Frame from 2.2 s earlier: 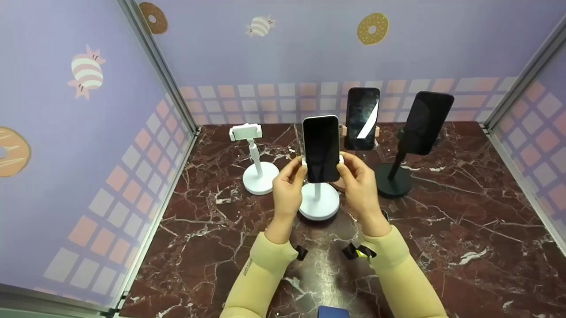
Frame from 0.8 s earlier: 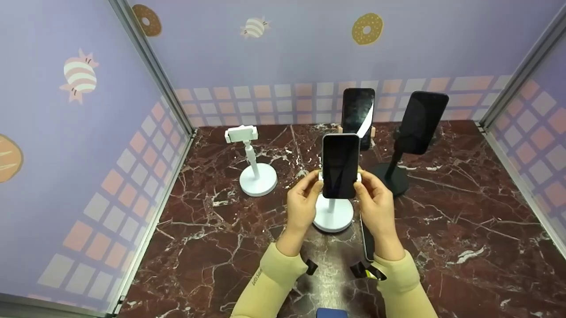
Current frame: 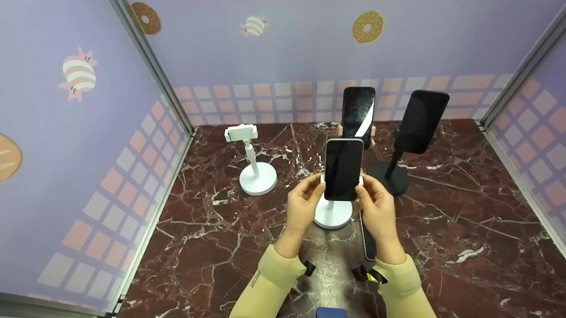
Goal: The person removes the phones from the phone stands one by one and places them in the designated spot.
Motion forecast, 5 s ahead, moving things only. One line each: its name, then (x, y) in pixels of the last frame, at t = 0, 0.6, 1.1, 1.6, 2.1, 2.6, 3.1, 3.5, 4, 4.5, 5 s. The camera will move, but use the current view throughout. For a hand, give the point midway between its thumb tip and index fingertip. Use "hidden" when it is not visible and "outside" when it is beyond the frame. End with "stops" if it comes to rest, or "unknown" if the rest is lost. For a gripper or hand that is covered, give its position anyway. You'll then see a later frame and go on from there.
right hand: (354, 177) (354, 177) (354, 174) (352, 166) (353, 148) (344, 140) (326, 140) (321, 142) (319, 143) (320, 144) (326, 143)

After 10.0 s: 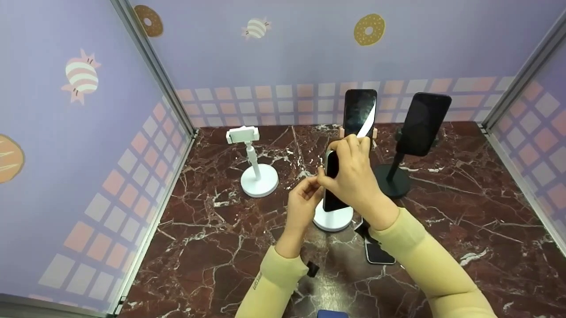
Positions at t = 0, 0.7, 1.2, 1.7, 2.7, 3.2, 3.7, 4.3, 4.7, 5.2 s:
white phone stand: (333, 214) (329, 208) (332, 203) (332, 201) (333, 201) (333, 201) (334, 200) (333, 199) (326, 195) (313, 183)
silver-edged smartphone: (341, 179) (348, 180) (355, 180) (363, 182) (379, 190) (392, 197) (400, 207) (409, 217) (410, 223) (411, 231)
left hand: (321, 180) (322, 179) (322, 179) (321, 179) (323, 177) (332, 180) (331, 181) (329, 180) (323, 176) (308, 166)
right hand: (324, 155) (331, 155) (338, 156) (347, 158) (368, 166) (382, 172) (389, 182) (394, 194) (394, 199) (392, 206)

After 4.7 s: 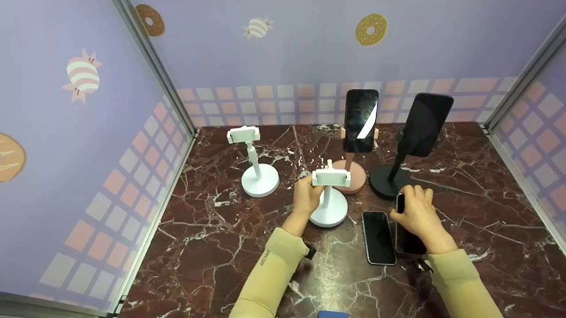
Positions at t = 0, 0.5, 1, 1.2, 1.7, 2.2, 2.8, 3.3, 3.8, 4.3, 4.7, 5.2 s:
white phone stand: (327, 195) (314, 184) (302, 171) (299, 167) stops
silver-edged smartphone: (411, 224) (412, 231) (411, 234) (410, 233) (410, 234) (407, 235) stops
left hand: (324, 176) (309, 166) (297, 153) (295, 149) stops
right hand: (395, 200) (393, 207) (392, 211) (392, 212) (391, 212) (387, 212) stops

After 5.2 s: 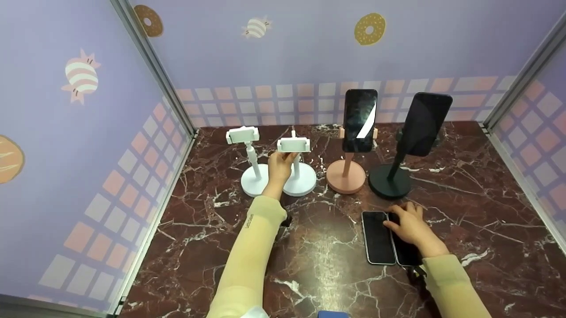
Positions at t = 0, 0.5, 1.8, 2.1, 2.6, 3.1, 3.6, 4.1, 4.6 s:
pink phone stand: (348, 163) (348, 163) (348, 163) (348, 163) (348, 163) (348, 163) (347, 164) (349, 168) (344, 182)
black smartphone: (360, 120) (360, 120) (360, 120) (360, 120) (360, 120) (359, 120) (359, 121) (359, 124) (357, 137)
left hand: (293, 147) (293, 149) (299, 159) (315, 154) (334, 139) (340, 127) (339, 127) (339, 131) (334, 145)
right hand: (382, 212) (383, 211) (382, 178) (378, 164) (373, 143) (372, 128) (369, 126) (371, 130) (368, 143)

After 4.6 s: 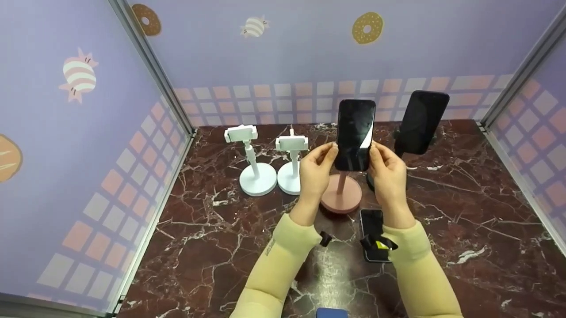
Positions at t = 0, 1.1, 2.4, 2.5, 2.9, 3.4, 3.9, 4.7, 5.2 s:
pink phone stand: (342, 180) (334, 204) stops
black smartphone: (355, 135) (342, 162) stops
left hand: (332, 143) (320, 170) stops
right hand: (366, 141) (355, 167) (357, 169) (358, 165) (360, 139) (341, 124) (324, 130) (320, 138) (324, 138)

